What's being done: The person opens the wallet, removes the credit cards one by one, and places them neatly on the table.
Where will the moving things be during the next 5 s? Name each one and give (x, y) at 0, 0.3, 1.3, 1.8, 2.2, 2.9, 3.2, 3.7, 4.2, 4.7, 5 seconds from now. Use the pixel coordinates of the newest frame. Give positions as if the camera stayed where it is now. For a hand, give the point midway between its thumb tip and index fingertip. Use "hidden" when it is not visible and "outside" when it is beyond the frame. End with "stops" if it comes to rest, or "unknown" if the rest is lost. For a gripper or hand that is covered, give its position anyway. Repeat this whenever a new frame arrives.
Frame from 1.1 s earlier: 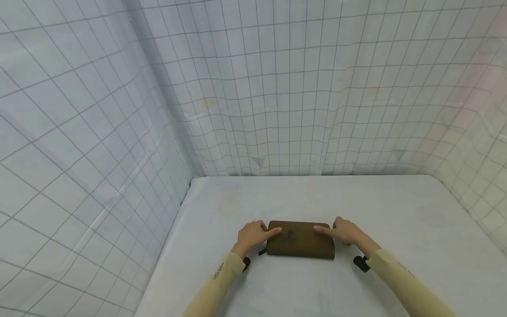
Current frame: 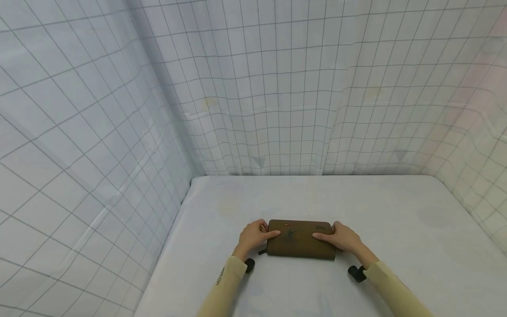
brown zip-around wallet: (301, 240) (301, 237) (304, 228) stops
left hand: (265, 233) (265, 231) (267, 223) (268, 221) (267, 233) (266, 240) (266, 240) (264, 240) (261, 236) (261, 242) (258, 240)
right hand: (316, 236) (316, 233) (317, 220) stops

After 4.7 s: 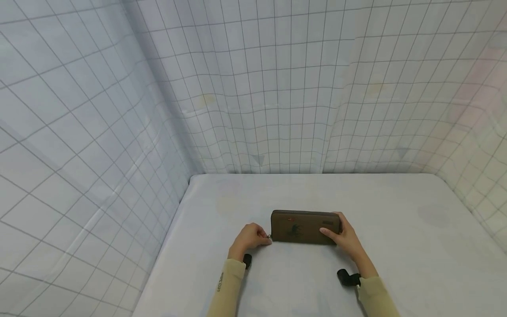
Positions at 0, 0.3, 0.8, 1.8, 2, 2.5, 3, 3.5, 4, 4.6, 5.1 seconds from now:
left hand: (260, 242) (258, 240) (258, 237) (258, 232) (257, 230) (258, 224) (262, 218) (265, 217) (267, 216) (273, 217) (282, 218)

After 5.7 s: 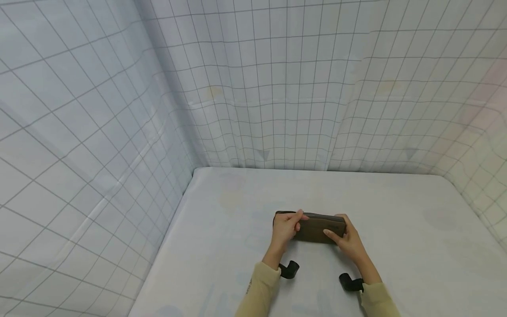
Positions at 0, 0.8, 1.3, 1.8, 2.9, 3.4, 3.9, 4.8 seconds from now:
left hand: (297, 215) (310, 216) (320, 219) (328, 220) (321, 225) (318, 230) (298, 228) (279, 220)

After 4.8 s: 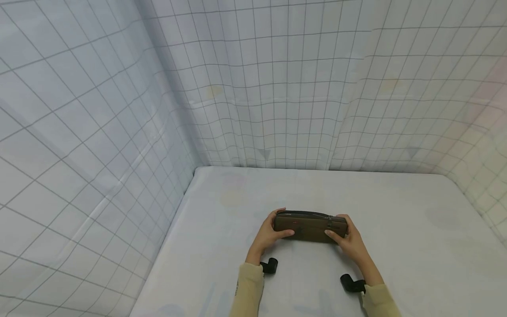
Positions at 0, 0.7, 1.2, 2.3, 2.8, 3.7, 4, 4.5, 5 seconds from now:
right hand: (321, 224) (321, 225) (318, 218) (328, 217) (332, 217) (340, 219) (342, 219) (344, 222) (341, 225)

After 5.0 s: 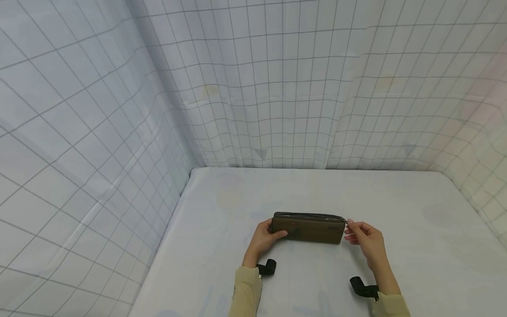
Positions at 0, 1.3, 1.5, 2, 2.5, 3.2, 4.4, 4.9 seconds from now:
right hand: (339, 225) (339, 235) (339, 236) (341, 244) (340, 248) (341, 247) (342, 248) (344, 238)

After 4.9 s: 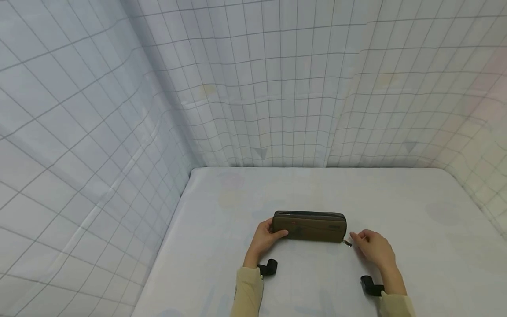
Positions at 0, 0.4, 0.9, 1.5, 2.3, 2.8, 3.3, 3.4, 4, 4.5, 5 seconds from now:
left hand: (279, 228) (279, 228) (279, 228) (279, 227) (274, 212) (275, 215) stops
right hand: (345, 237) (342, 213) (325, 215) (324, 216) (324, 217) (324, 217) (325, 221) (325, 222) (326, 226) (328, 230) (329, 231)

